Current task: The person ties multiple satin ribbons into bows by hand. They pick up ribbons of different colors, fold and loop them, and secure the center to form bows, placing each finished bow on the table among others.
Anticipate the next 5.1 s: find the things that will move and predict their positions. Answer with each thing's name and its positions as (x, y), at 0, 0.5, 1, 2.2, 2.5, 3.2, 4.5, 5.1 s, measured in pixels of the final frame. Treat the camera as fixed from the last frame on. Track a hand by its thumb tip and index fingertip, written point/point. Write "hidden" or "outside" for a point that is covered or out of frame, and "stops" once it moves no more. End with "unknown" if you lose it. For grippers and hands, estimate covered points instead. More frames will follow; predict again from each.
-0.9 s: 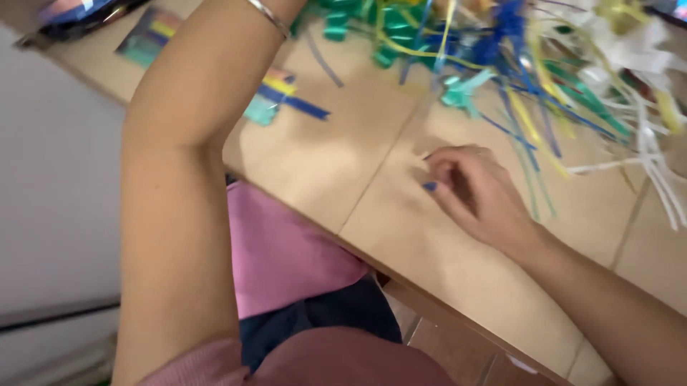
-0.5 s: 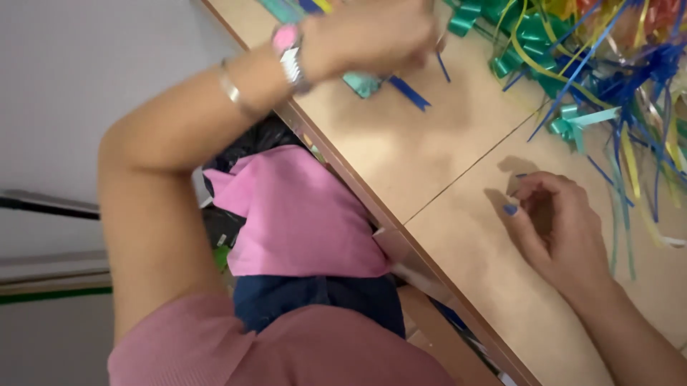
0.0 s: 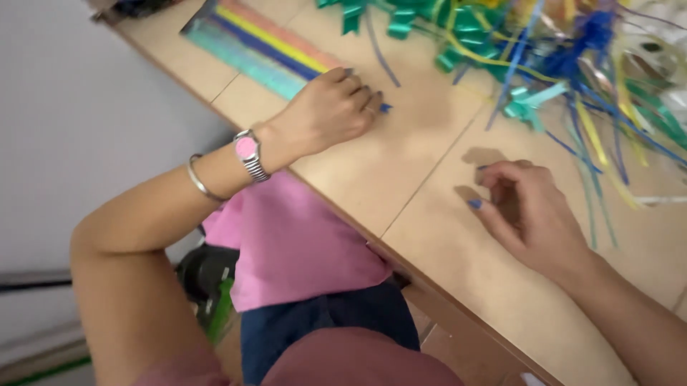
blue satin pull-bow ribbon: (306, 72) (586, 239) (513, 211) (562, 228) (554, 223) (552, 219) (548, 225) (548, 231)
left hand: (371, 94)/(366, 102) (602, 207)/(655, 98) (540, 132)/(556, 111) (550, 157)/(558, 159) (545, 148)/(565, 124) (528, 154)/(567, 117) (542, 163)/(562, 155) (540, 162)/(559, 155)
right hand: (479, 203)/(486, 182) (569, 155)/(553, 130) (515, 177)/(545, 126) (537, 179)/(540, 160) (539, 180)/(543, 163) (546, 172)/(545, 169) (540, 176)/(542, 170) (540, 179)/(551, 164)

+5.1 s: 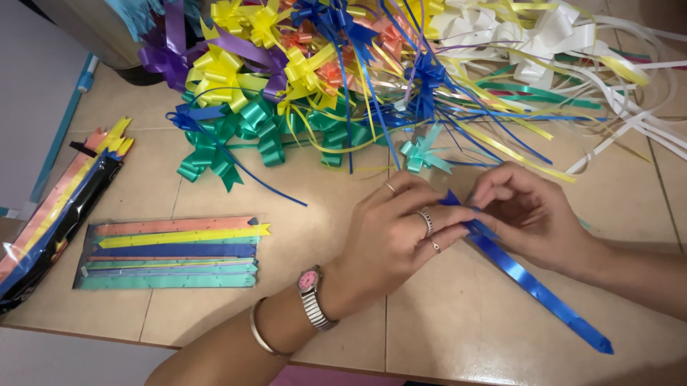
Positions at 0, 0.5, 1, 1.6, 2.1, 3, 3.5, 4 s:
blue satin pull-bow ribbon: (521, 274) (542, 282) (517, 264) (524, 267) (522, 274) (527, 277) (498, 249) (506, 269)
left hand: (466, 226)/(475, 211) (465, 231)/(457, 220) (456, 229)/(455, 219) (461, 242)/(473, 231) (456, 212)/(454, 214) (451, 206)/(458, 197) (434, 187)/(439, 183) (432, 184)/(435, 181)
right hand: (477, 219)/(476, 200) (479, 226)/(471, 216) (476, 243)/(472, 234) (487, 244)/(486, 234) (476, 231)/(481, 210) (474, 230)/(465, 217) (465, 259)/(454, 245) (467, 248)/(444, 243)

